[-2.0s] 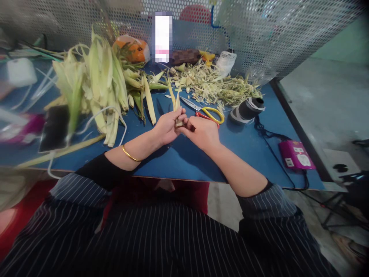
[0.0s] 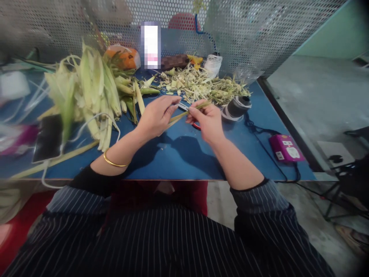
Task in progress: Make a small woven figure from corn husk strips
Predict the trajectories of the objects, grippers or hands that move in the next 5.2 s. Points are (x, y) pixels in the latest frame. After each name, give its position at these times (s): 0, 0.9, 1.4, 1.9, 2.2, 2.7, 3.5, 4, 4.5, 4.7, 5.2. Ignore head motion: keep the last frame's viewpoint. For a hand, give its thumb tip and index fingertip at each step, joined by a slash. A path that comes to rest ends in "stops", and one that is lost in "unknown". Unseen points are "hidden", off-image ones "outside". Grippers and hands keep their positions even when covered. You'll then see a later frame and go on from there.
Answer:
bunch of corn husk strips: (180, 116) (172, 116) (159, 129) (160, 129) (161, 128) (161, 131) (163, 133) (159, 130) (156, 125) stops
red and yellow scissors: (191, 114) (191, 114) (186, 116) (174, 117) (174, 117) (174, 117) (174, 117) (174, 117) (174, 117) (172, 117) (183, 128)
black spool of white string: (236, 109) (236, 109) (236, 109) (236, 109) (236, 109) (236, 109) (236, 109) (229, 110) (236, 112) stops
left hand: (178, 108)/(181, 106) (178, 115)/(177, 123) (170, 109)/(173, 113) (171, 111)/(172, 114) (172, 112)/(173, 115) (174, 114)/(175, 117) (178, 120)/(177, 122) (172, 116)/(173, 116) (168, 110)/(168, 111) (166, 108)/(166, 109) (167, 107)/(166, 108)
right hand: (189, 106)/(191, 110) (188, 114)/(189, 115) (191, 126)/(196, 126) (201, 110)/(203, 109) (199, 111)/(199, 112) (207, 128)/(203, 127) (197, 121)/(209, 110) (234, 113)/(230, 98) (190, 122)/(188, 122) (170, 117)/(174, 114) (192, 136)/(193, 125)

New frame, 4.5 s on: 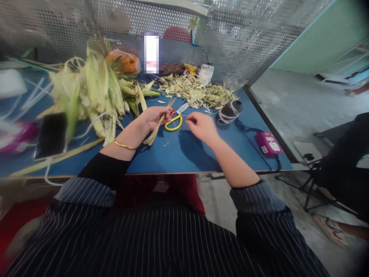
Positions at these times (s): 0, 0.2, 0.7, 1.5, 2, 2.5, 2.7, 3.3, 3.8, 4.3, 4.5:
bunch of corn husk strips: (160, 123) (159, 123) (160, 121) (160, 122) (159, 121) (159, 124) (162, 125) (164, 122) (164, 121) (167, 115) (170, 114)
red and yellow scissors: (176, 115) (174, 116) (185, 126) (203, 137) (202, 126) (201, 131) stops
left hand: (171, 110)/(172, 110) (169, 108)/(170, 108) (171, 107)/(170, 108) (171, 108)/(171, 108) (169, 106)/(171, 107) (177, 109)/(176, 113) (179, 112)/(179, 116) (176, 107)/(176, 111) (175, 105)/(177, 108) (176, 110)/(177, 114) (174, 113)/(175, 117)
right hand: (190, 120)/(188, 121) (172, 116)/(174, 114) (192, 134)/(193, 124) (205, 129)/(197, 138) (199, 131)/(203, 125) (176, 104)/(174, 102) (180, 108)/(180, 109) (179, 107)/(174, 111) (181, 107)/(182, 111) (185, 105)/(186, 110) (187, 105)/(184, 108)

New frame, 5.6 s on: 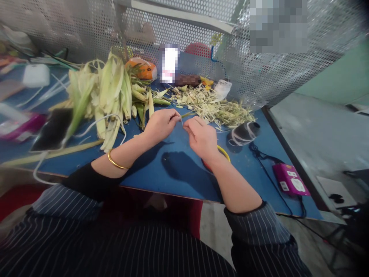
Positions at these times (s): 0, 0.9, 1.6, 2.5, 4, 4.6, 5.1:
bunch of corn husk strips: (174, 121) (169, 127) (171, 129) (170, 126) (177, 135) (167, 141) (167, 146)
short piece of white string: (182, 122) (181, 120) hidden (182, 121) (189, 130) (184, 124) (182, 126)
left hand: (179, 118)/(179, 122) (180, 118)/(180, 124) (178, 123)/(181, 127) (182, 116)/(181, 117) (184, 135)/(187, 138) (186, 123)/(184, 125) (183, 128)/(185, 130)
right hand: (188, 127)/(184, 131) (186, 127)/(184, 131) (184, 126)/(184, 132) (185, 129)/(186, 133) (193, 124)/(193, 128) (186, 130)/(188, 135) (186, 127)/(185, 130)

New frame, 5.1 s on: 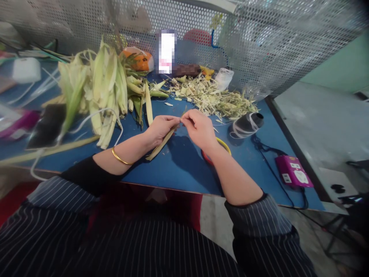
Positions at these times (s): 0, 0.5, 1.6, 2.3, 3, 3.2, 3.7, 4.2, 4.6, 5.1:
bunch of corn husk strips: (165, 140) (166, 140) (167, 140) (174, 148) (186, 150) (177, 149) (175, 151) (171, 153) (168, 154) (167, 156)
short piece of white string: (180, 119) (180, 120) (180, 121) (185, 123) (183, 124) (181, 122) (183, 124) stops
left hand: (181, 121)/(183, 123) (182, 122)/(181, 124) (181, 118)/(179, 120) (181, 127)/(184, 130) (181, 127)/(182, 130) (180, 125)/(181, 128) (183, 124)/(181, 127) (185, 126)/(182, 128) (185, 130)/(183, 132) (181, 135)/(183, 137)
right hand: (184, 120)/(184, 124) (183, 119)/(183, 123) (181, 123)/(182, 126) (187, 119)/(189, 120) (186, 127)/(187, 130) (184, 127)/(185, 131) (187, 129)/(186, 132) (187, 133)/(188, 135) (186, 127)/(187, 130) (186, 123)/(184, 121)

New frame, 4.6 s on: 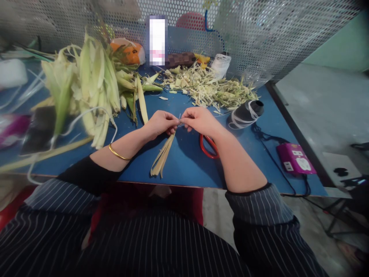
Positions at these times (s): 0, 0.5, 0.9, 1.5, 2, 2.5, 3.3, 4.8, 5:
bunch of corn husk strips: (165, 150) (164, 152) (164, 151) (164, 148) (164, 147) (161, 143) (160, 141) (156, 139) (160, 141)
short piece of white string: (180, 120) (179, 121) (181, 118) (181, 124) (179, 123) (177, 122) hidden (171, 118) (176, 115)
left hand: (181, 124)/(179, 126) (177, 130)/(179, 132) (182, 125)/(182, 128) (180, 124)/(180, 123) (177, 126)/(178, 124) (173, 122)/(175, 122) (177, 119)/(175, 122) (166, 113)/(166, 116) (172, 110)/(170, 113)
right hand: (181, 121)/(183, 124) (182, 117)/(179, 115) (184, 113)/(184, 116) (183, 127)/(184, 129) (183, 122)/(175, 114) (184, 125)/(176, 121) (180, 125)/(175, 122) (176, 113)/(180, 117) (178, 113)/(182, 116)

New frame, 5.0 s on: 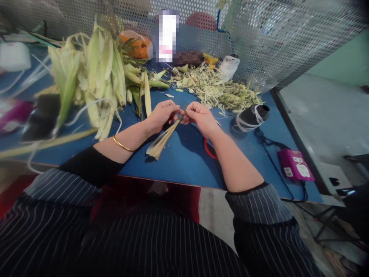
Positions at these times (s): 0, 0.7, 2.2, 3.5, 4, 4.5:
short piece of white string: (182, 112) (181, 116) (186, 120) (182, 116) (183, 115) (184, 115)
left hand: (179, 108)/(176, 111) (181, 112)/(176, 116) (187, 120)/(185, 120) (182, 117)/(182, 115) (180, 114)/(181, 115) (183, 114)/(182, 115)
right hand: (185, 111)/(188, 114) (184, 118)/(186, 120) (187, 120)/(186, 120) (186, 121)/(181, 114) (184, 116)/(182, 111) (183, 115)/(185, 116)

